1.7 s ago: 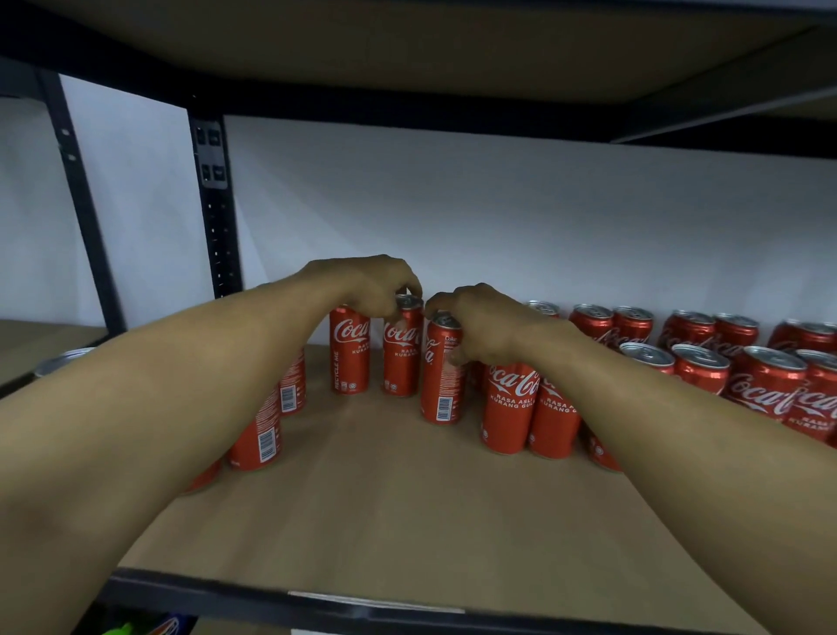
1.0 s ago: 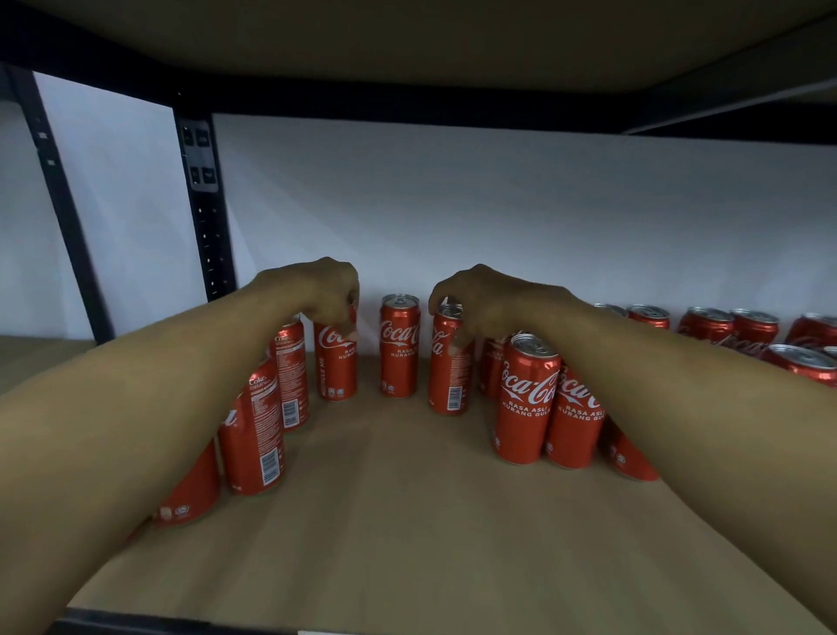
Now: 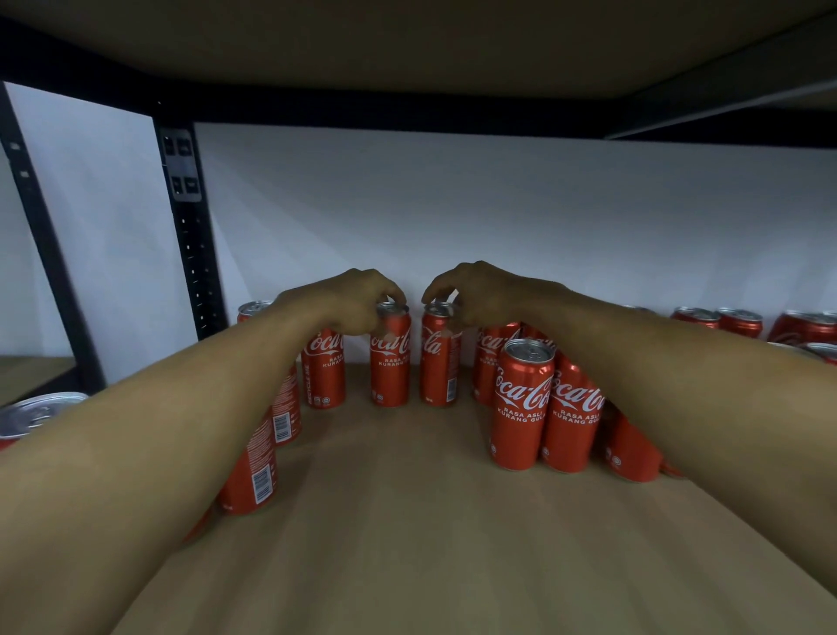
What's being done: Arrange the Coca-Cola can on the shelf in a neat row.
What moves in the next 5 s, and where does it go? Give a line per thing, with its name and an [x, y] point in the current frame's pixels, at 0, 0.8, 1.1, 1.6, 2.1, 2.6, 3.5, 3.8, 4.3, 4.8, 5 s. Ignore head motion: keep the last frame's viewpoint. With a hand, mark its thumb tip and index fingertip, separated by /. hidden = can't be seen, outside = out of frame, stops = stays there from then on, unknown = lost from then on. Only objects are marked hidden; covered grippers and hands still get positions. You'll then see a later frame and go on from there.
left hand: [390, 333]/[405, 300] [390, 336]/[403, 297] [386, 335]/[403, 297] [400, 334]/[405, 301] [401, 332]/[400, 302] [399, 333]/[401, 307] [398, 333]/[402, 302] [396, 336]/[398, 292] [406, 450]/[396, 391] [429, 511]/[419, 460] [511, 475]/[477, 418]
right hand: [446, 330]/[424, 299] [441, 326]/[417, 301] [441, 320]/[422, 299] [448, 327]/[424, 299] [453, 323]/[419, 302] [442, 325]/[421, 300] [443, 325]/[424, 297] [444, 326]/[425, 298] [417, 358]/[401, 316] [524, 541]/[523, 494] [564, 532]/[556, 486]

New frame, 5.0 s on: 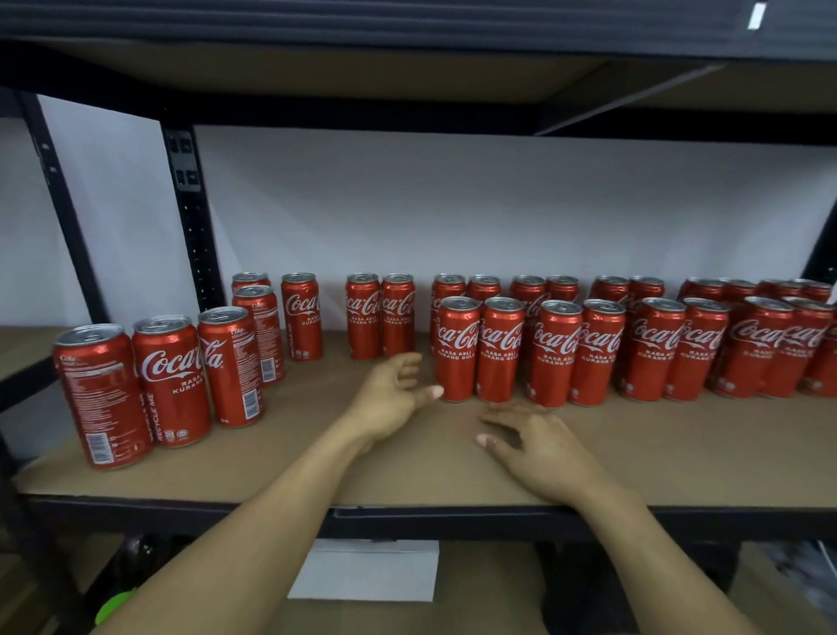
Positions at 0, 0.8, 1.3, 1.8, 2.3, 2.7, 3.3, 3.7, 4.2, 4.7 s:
red Coca-Cola can: [232, 367] [232, 367] [232, 367] [232, 367] [221, 369] [336, 353] [381, 342] [384, 341] [386, 342] [392, 343]
red Coca-Cola can: [171, 381] [171, 381] [171, 381] [171, 381] [171, 381] [171, 381] [184, 379] [300, 359] [323, 351] [324, 350]
left hand: [441, 396]/[422, 359] [463, 403]/[439, 363] [342, 459]/[344, 417] [164, 340]/[141, 300] [164, 340]/[152, 318] [164, 340]/[152, 315] [216, 335]/[188, 312] [319, 327]/[311, 301] [343, 372]/[312, 333] [343, 392]/[312, 340]
right hand: [477, 434]/[480, 408] [476, 437]/[478, 409] [386, 436]/[390, 406] [244, 352]/[251, 293] [224, 345]/[218, 305] [342, 331]/[330, 303] [374, 319]/[372, 289] [378, 320]/[373, 284] [383, 322]/[376, 285] [386, 317]/[388, 292]

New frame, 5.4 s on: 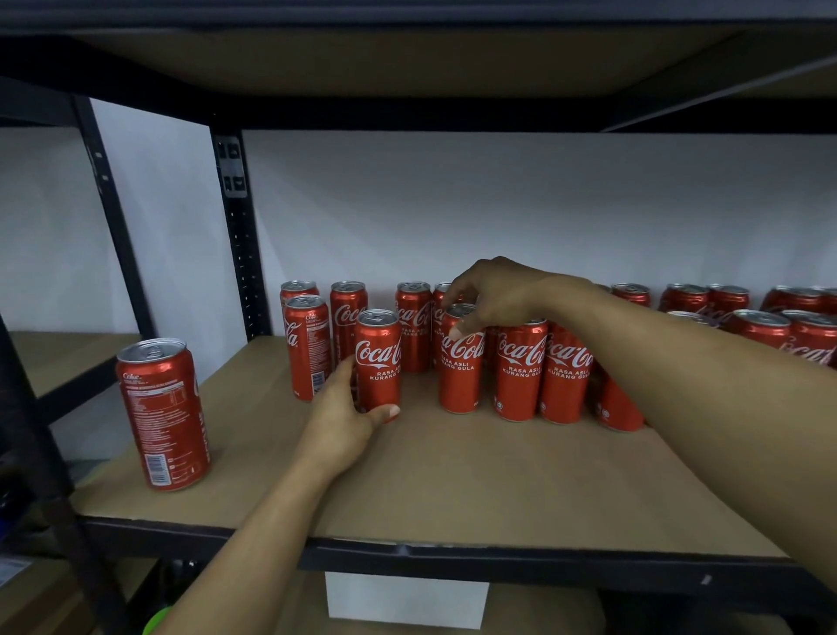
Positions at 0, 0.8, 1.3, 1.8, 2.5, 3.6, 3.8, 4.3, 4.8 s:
red Coca-Cola can: [378, 363] [389, 363] [411, 358] stops
left hand: [401, 409]/[364, 351] [405, 412]/[374, 356] [423, 406]/[397, 356] [424, 401]/[398, 357] [418, 403]/[400, 358] [415, 405]/[399, 363] [418, 404]/[399, 363] [380, 468]/[367, 425] [357, 470]/[353, 434]
right hand: [451, 332]/[442, 300] [449, 332]/[433, 303] [454, 333]/[435, 302] [449, 331]/[443, 298] [457, 331]/[438, 301] [454, 329]/[446, 298] [456, 337]/[446, 292] [440, 473]/[453, 418] [435, 480]/[440, 432]

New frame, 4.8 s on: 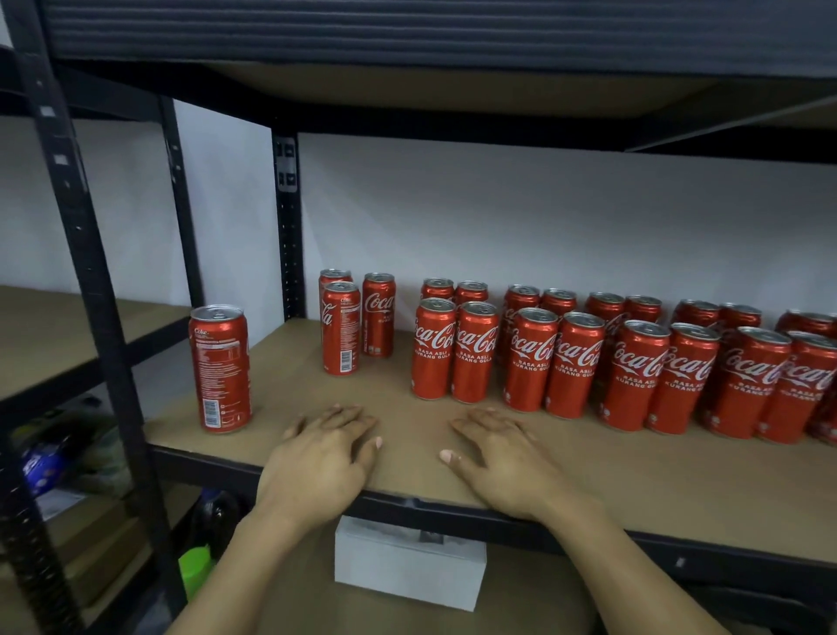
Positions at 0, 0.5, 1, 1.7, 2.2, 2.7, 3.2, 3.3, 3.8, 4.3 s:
red Coca-Cola can: [340, 329] [340, 329] [346, 337] [527, 403] [531, 401] [552, 394] stops
red Coca-Cola can: [221, 368] [221, 368] [221, 368] [221, 368] [221, 368] [221, 368] [221, 358] [232, 353] [255, 346] [255, 346]
red Coca-Cola can: [332, 280] [332, 280] [332, 280] [332, 280] [332, 280] [332, 280] [332, 280] [332, 280] [332, 280] [330, 315]
left hand: [376, 433]/[374, 405] [372, 436]/[369, 406] [372, 435]/[369, 401] [376, 439]/[368, 414] [377, 438]/[368, 412] [373, 437]/[368, 415] [262, 391]/[201, 347] [265, 386]/[219, 341] [301, 278]/[258, 233] [349, 297]/[337, 279]
right hand: [443, 449]/[451, 412] [365, 307]/[350, 269] [348, 317]/[323, 293] [527, 381]/[507, 330] [511, 439]/[549, 386] [503, 430]/[535, 393] [365, 440]/[368, 402] [358, 433]/[364, 398] stops

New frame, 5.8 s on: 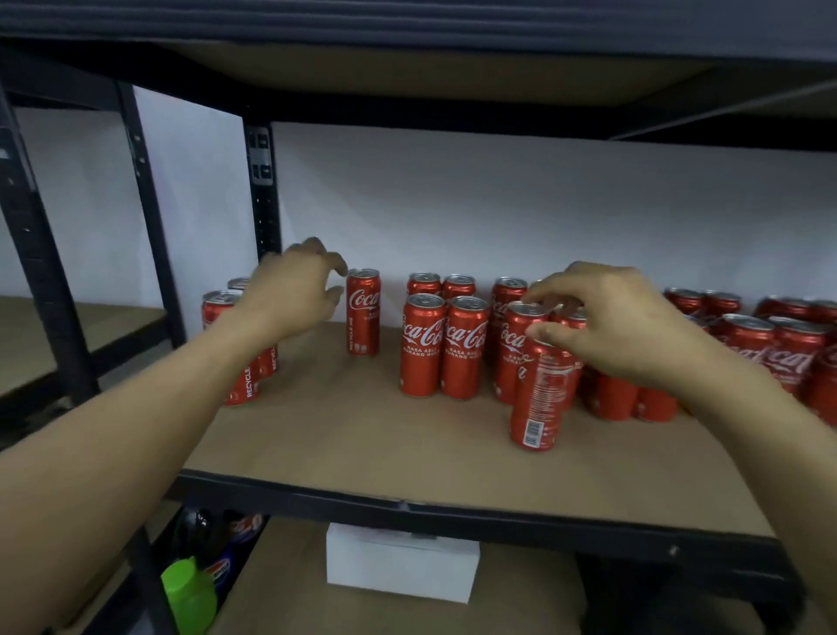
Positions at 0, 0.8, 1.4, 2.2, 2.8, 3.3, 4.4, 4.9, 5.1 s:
red Coca-Cola can: [364, 312] [364, 312] [364, 312] [336, 309] [337, 308] [337, 309] [321, 305] stops
red Coca-Cola can: [544, 388] [426, 298] [377, 302] [376, 321] [375, 315] [367, 312] [362, 309] stops
left hand: [342, 289]/[343, 269] [349, 404]/[348, 379] [310, 248]/[320, 231] [329, 287]/[349, 264] [327, 288]/[345, 259] [329, 291]/[346, 262] [315, 284]/[337, 259] [319, 286]/[335, 257] [344, 275]/[321, 274]
right hand: [527, 330]/[523, 295] [425, 251]/[421, 221] [375, 277]/[360, 251] [379, 298]/[356, 274] [365, 289]/[368, 266] [371, 292]/[354, 266] [347, 277]/[349, 260] [356, 280]/[346, 267] [357, 280]/[347, 266]

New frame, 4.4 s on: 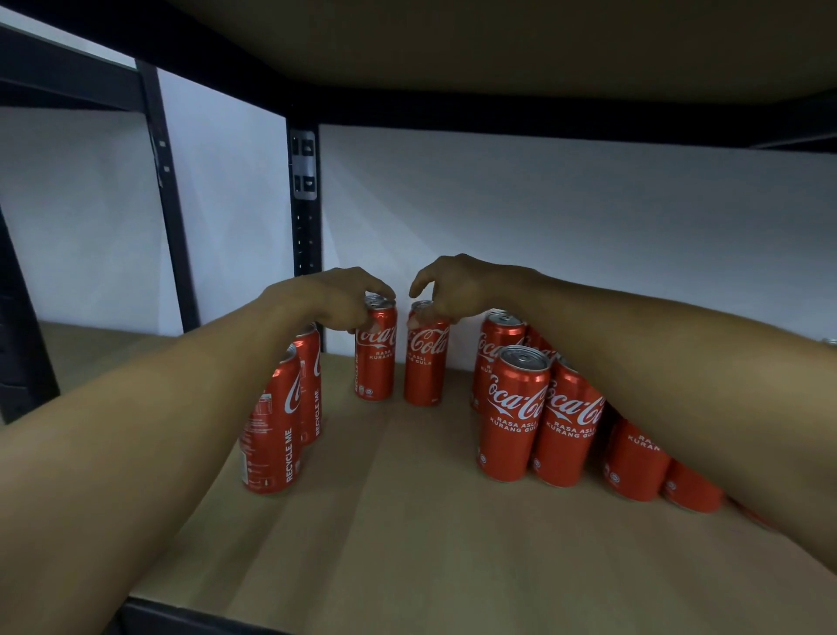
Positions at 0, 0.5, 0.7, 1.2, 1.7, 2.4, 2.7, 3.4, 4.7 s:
left hand: [371, 323]/[396, 291] [376, 327]/[393, 288] [408, 314]/[375, 309] [375, 321]/[395, 301] [384, 324]/[397, 299] [390, 320]/[393, 295] [390, 321]/[392, 293] [395, 321]/[393, 293] [292, 460]/[248, 407]
right hand: [411, 317]/[411, 293] [421, 320]/[406, 302] [423, 321]/[408, 300] [425, 322]/[414, 292] [427, 323]/[412, 299] [433, 324]/[411, 299] [434, 326]/[410, 300] [434, 328]/[412, 296] [314, 425]/[335, 363]

